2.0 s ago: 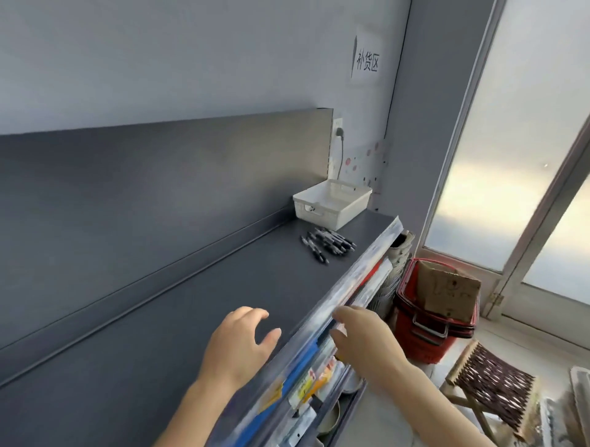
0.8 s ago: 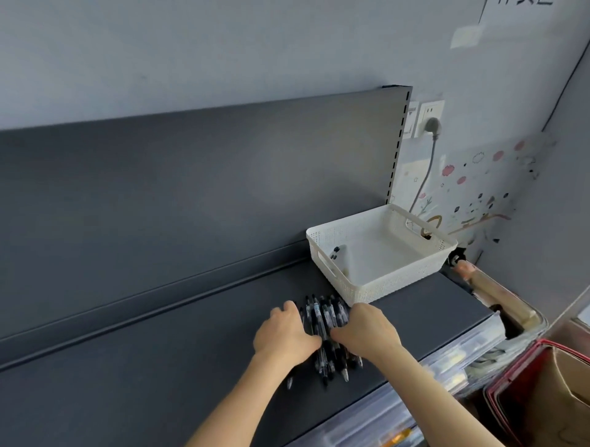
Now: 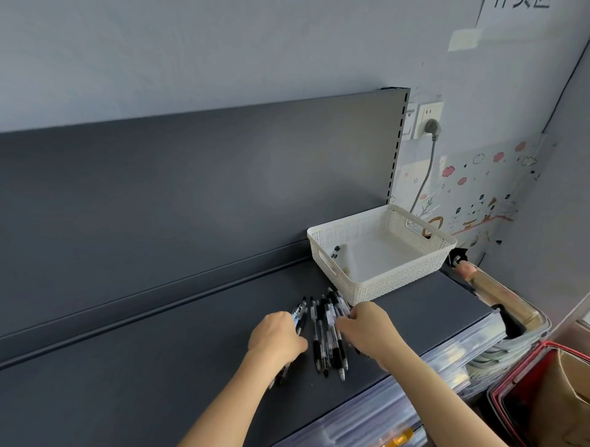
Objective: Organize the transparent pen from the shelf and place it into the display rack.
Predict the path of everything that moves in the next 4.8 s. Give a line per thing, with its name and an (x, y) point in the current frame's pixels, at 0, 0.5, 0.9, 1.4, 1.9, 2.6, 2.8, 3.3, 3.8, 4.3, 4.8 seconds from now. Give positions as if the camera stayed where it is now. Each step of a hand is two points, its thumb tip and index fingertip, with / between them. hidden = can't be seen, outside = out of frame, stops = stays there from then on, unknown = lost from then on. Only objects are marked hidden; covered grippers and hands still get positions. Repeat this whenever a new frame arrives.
bunch of transparent pens: (291, 332) (276, 304) (187, 329) outside hidden hidden hidden hidden hidden hidden hidden
bunch of transparent pens: (343, 313) (326, 299) (238, 320) outside hidden hidden hidden hidden hidden hidden hidden
left hand: (290, 340)/(286, 336) (268, 321)/(269, 324) (200, 338)/(188, 352) outside unknown
right hand: (345, 325)/(360, 325) (329, 314)/(339, 320) (252, 331)/(252, 347) outside outside unknown

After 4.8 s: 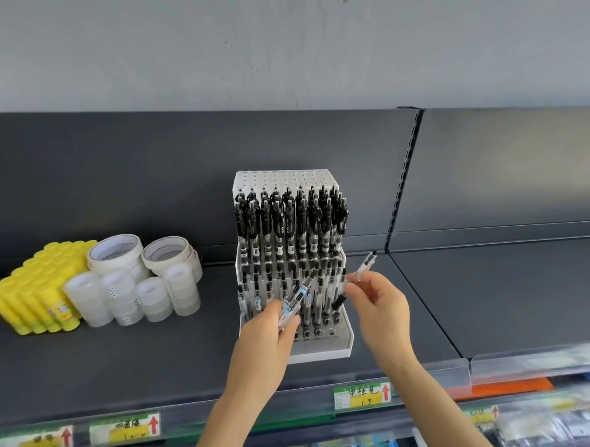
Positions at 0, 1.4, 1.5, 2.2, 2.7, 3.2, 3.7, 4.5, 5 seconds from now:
bunch of transparent pens: (294, 302) (298, 311) (309, 312) (326, 311) (317, 310) (308, 308) (301, 305) (313, 317) (237, 323)
transparent pen with black grip: hidden (311, 306) (324, 304) (361, 318) (370, 284) (345, 302) (342, 305) hidden hidden
transparent pen with black grip: hidden hidden hidden hidden hidden hidden hidden (340, 315) (280, 308)
left hand: (296, 312)/(290, 318) (308, 324)/(302, 316) (319, 326)/(319, 327) (338, 324)/(335, 340) (324, 315)/(310, 351) (315, 315)/(306, 346) (307, 311)/(303, 334) (322, 331)/(324, 344) (239, 330)/(234, 354)
right hand: (349, 284)/(345, 281) (330, 313)/(324, 318) (327, 315)/(321, 324) (375, 313)/(372, 292) (364, 282)/(370, 296) (336, 305)/(353, 315) (335, 307)/(355, 318) (345, 312)/(348, 320) (295, 285)/(297, 295)

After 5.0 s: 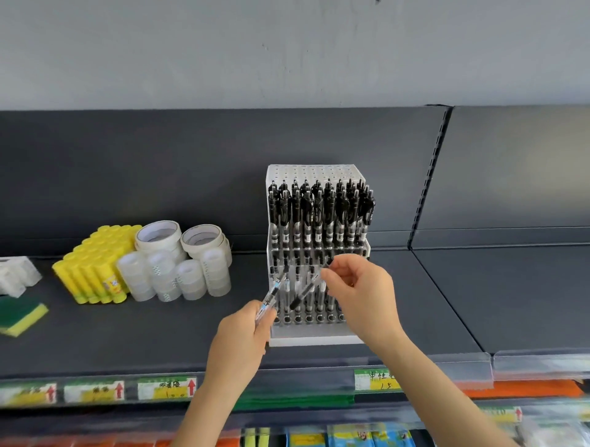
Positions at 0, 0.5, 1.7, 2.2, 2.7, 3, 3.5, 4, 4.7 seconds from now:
bunch of transparent pens: (268, 300) (244, 302) (257, 308) (249, 307) (274, 304) (303, 299) (300, 297) (305, 299) hidden
transparent pen with black grip: (310, 287) (278, 298) (270, 297) (270, 297) hidden hidden hidden hidden hidden
left hand: (270, 307)/(265, 327) (249, 307)/(242, 317) (274, 301)/(274, 302) (269, 305)/(253, 312) (271, 311)/(276, 312) (300, 318)/(300, 308) (292, 330)/(283, 316) (296, 335)/(290, 317) (466, 381)/(455, 359)
right hand: (323, 268)/(325, 276) (283, 280)/(283, 284) (298, 279)/(294, 284) (292, 281)/(289, 286) (295, 297)/(295, 297) (309, 281)/(309, 291) (299, 281)/(307, 298) (299, 291)/(300, 294) (505, 370)/(500, 358)

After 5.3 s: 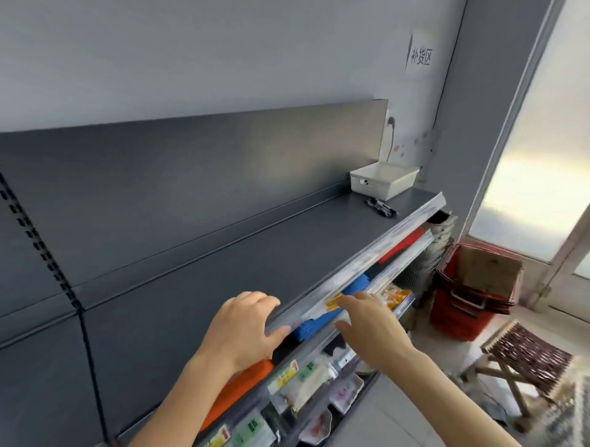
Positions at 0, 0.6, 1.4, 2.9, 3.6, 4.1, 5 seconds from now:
bunch of transparent pens: (384, 206) (384, 206) (388, 204) (392, 195) (370, 196) (299, 238) (9, 394)
bunch of transparent pens: (377, 207) (377, 207) (377, 207) (380, 216) (344, 197) (267, 239) outside
left hand: (293, 321)/(283, 294) (358, 226)/(350, 215) (375, 198)/(374, 197) (370, 206)/(376, 204) (345, 200)/(342, 205) (269, 245)/(272, 254) outside
right hand: (336, 316)/(337, 301) (400, 236)/(400, 233) (389, 206)/(394, 203) (400, 197)/(401, 199) (366, 195)/(371, 196) (295, 235)/(293, 240) (2, 396)/(30, 396)

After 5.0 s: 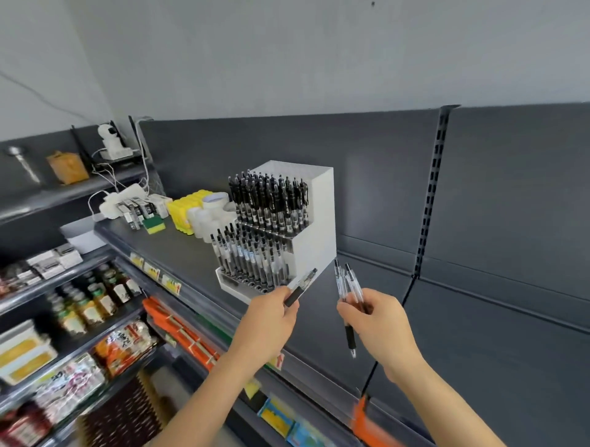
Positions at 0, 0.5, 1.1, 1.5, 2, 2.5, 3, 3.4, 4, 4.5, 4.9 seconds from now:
bunch of transparent pens: (348, 304) (272, 260) (236, 251) (237, 259) (243, 255) (244, 253) (244, 267) (245, 270) hidden hidden hidden
bunch of transparent pens: (297, 291) (243, 262) (208, 257) (201, 257) (200, 255) (197, 270) (197, 269) (194, 267) (205, 268) (206, 263) (205, 269)
transparent pen with black grip: hidden hidden hidden hidden hidden hidden hidden hidden (199, 285) (231, 257) (234, 266)
left hand: (295, 298)/(294, 312) (249, 268)/(242, 278) (210, 261)/(209, 269) (206, 263)/(208, 268) (207, 261)/(211, 267) (206, 274)/(207, 275) (206, 274)/(210, 273) (204, 273)/(206, 276) (212, 274)/(214, 283) (212, 267)/(209, 279) (212, 274)/(216, 283)
right hand: (345, 304)/(353, 318) (267, 266)/(274, 274) (234, 253)/(228, 266) (238, 263)/(230, 273) (239, 261)/(233, 269) (241, 254)/(240, 251) (245, 267)/(248, 266) (247, 269)/(250, 265) (217, 267)/(209, 273) (244, 245)/(240, 248) (242, 256)/(245, 253)

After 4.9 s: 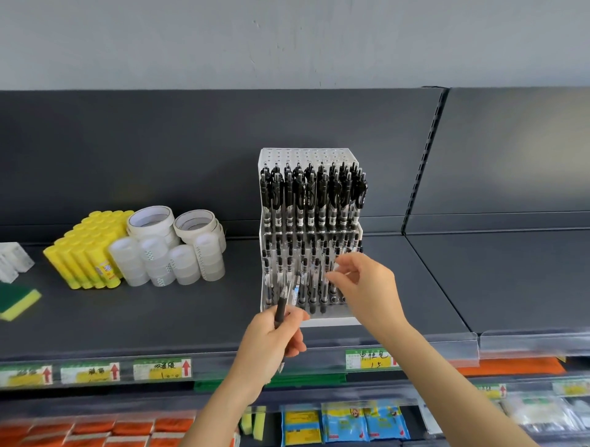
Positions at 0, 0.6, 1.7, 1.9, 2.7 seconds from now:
bunch of transparent pens: (282, 308) (301, 305) (319, 311) (326, 303) (353, 279)
transparent pen with black grip: (292, 304) (358, 269) (349, 276) (349, 276) hidden
left hand: (296, 309)/(309, 318) (314, 306)/(319, 319) (312, 285)/(332, 307) (324, 288)/(345, 308) (336, 326)/(324, 308)
right hand: (331, 269)/(333, 264) (369, 246)/(367, 257) (351, 347)/(347, 340) (360, 310)/(360, 310) (347, 265)/(352, 272)

